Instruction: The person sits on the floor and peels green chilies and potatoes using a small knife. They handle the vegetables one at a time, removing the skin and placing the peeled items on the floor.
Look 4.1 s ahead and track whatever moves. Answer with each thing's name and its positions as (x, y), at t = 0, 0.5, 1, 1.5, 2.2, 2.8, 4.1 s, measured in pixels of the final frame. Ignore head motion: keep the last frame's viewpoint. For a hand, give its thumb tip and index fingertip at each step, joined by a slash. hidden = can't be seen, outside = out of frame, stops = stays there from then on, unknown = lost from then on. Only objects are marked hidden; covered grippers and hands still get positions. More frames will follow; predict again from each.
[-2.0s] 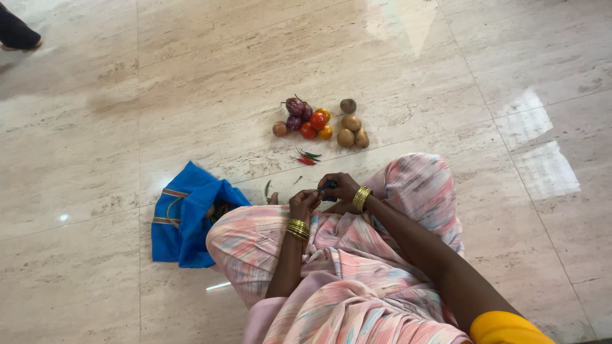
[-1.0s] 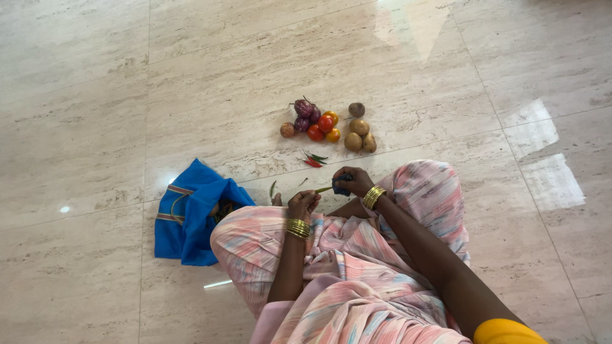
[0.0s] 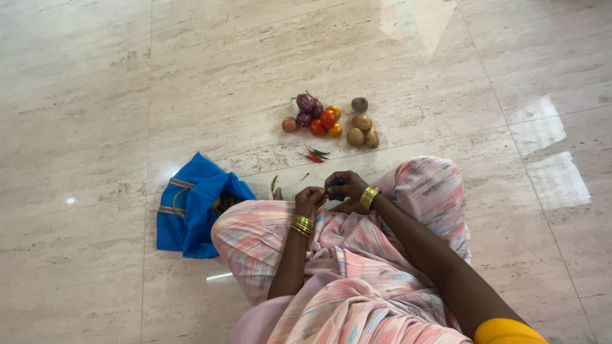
small dark blue cloth: (336, 190) (334, 190) (336, 188) (338, 186) (347, 178) (338, 186) (344, 182)
right hand: (331, 191)/(328, 185) (327, 191)/(325, 186) (330, 183)/(327, 181) (330, 188)/(327, 181) (341, 176)/(340, 171) (331, 186)/(329, 181) (339, 183)/(337, 176)

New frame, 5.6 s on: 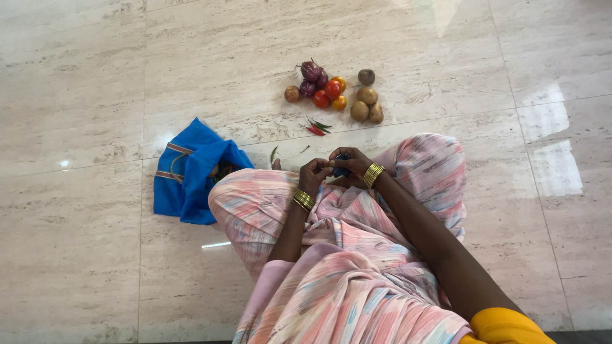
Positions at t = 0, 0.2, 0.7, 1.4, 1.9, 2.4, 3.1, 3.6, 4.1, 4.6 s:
small dark blue cloth: (341, 166) (339, 166) (343, 163) (353, 154) (340, 166) (349, 156) (344, 158) (340, 164) stops
left hand: (331, 169)/(330, 165) (331, 167)/(329, 167) (330, 169)/(330, 166) (327, 165)/(327, 162) (327, 163)/(330, 165) (322, 161)/(323, 160) (320, 160)/(321, 160) (326, 164)/(325, 161) (327, 163)/(327, 162) (321, 164)/(321, 164)
right hand: (332, 163)/(332, 160) (332, 167)/(331, 162) (334, 166)/(334, 160) (348, 147)/(349, 145) (333, 167)/(332, 161) (343, 154)/(344, 148) (340, 158)/(339, 152) (332, 163)/(332, 157) stops

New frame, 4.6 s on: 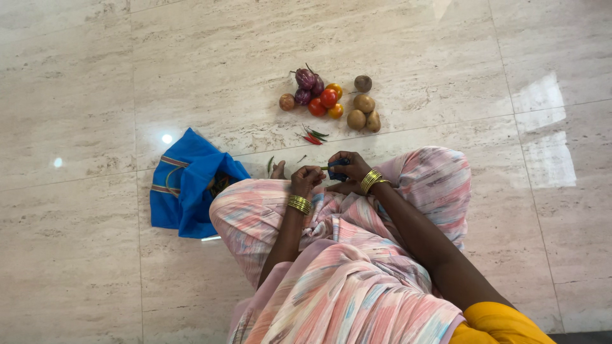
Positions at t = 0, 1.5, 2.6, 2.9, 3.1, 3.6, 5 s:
small dark blue cloth: (338, 169) (334, 166) (343, 159) (333, 166) (335, 166) (340, 163) (357, 146)
green chili: (323, 168) (322, 168) (322, 161) hidden hidden hidden (307, 142)
left hand: (318, 170)/(317, 169) (315, 165)/(315, 164) (313, 162)/(312, 160) (319, 163)/(320, 162) (322, 163)/(323, 160) (325, 162)/(326, 161) (301, 138)/(299, 134)
right hand: (332, 169)/(331, 164) (330, 166)/(329, 160) (338, 154)/(338, 149) (327, 160)/(326, 156) (329, 167)/(329, 160) (334, 161)/(332, 156) (352, 143)/(356, 136)

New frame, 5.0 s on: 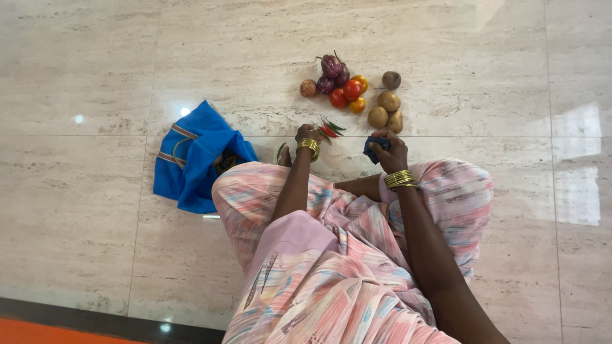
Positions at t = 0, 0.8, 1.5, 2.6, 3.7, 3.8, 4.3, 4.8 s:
left hand: (316, 131)/(315, 126) (226, 164)/(226, 155) (235, 168)/(230, 161) (244, 165)/(238, 161) (207, 163)/(199, 151) (208, 165)/(200, 153) (200, 158)/(207, 152) (215, 155)/(209, 150)

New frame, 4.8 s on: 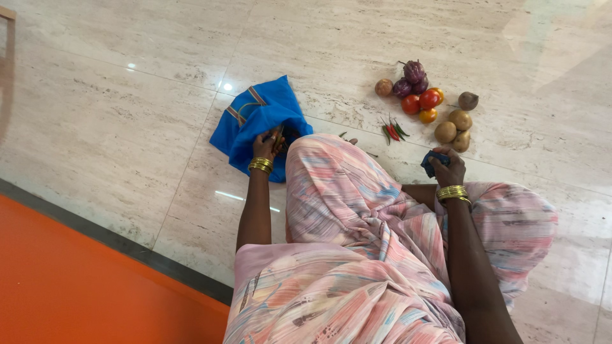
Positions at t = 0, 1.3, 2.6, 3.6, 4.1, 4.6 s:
small dark blue cloth: (433, 162) (417, 168) (420, 171) (412, 174) (426, 165) (405, 171)
orange-red chili: (278, 137) (396, 177) (402, 165) (397, 168) (404, 165) hidden
left hand: (276, 133)/(271, 127) (398, 175)/(400, 172) (396, 163)/(398, 163) (395, 162)/(395, 167) (395, 155)/(393, 162) (397, 160)/(395, 160)
right hand: (431, 159)/(436, 151) (418, 171)/(418, 160) (416, 169)/(415, 164) (405, 170)/(405, 165) (426, 155)/(426, 150) (396, 176)/(400, 165)

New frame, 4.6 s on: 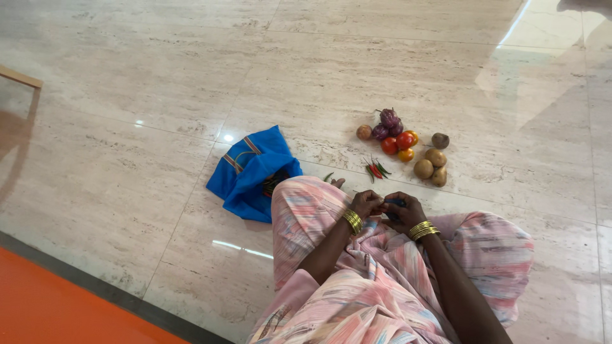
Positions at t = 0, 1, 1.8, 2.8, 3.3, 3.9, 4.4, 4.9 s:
small dark blue cloth: (393, 207) (395, 207) (395, 204) (410, 196) (396, 206) (416, 199) (401, 202) (411, 194)
left hand: (384, 197)/(383, 198) (384, 202)/(385, 199) (385, 199)/(380, 201) (384, 196)/(380, 198) (384, 198)/(384, 198) (370, 193)/(369, 193) (378, 197)/(376, 197) (375, 193)/(374, 194)
right hand: (384, 212)/(387, 201) (383, 218)/(389, 201) (390, 202)/(390, 198) (408, 192)/(410, 187) (385, 202)/(388, 196) (414, 192)/(418, 190) (399, 197)/(401, 191) (413, 190)/(413, 184)

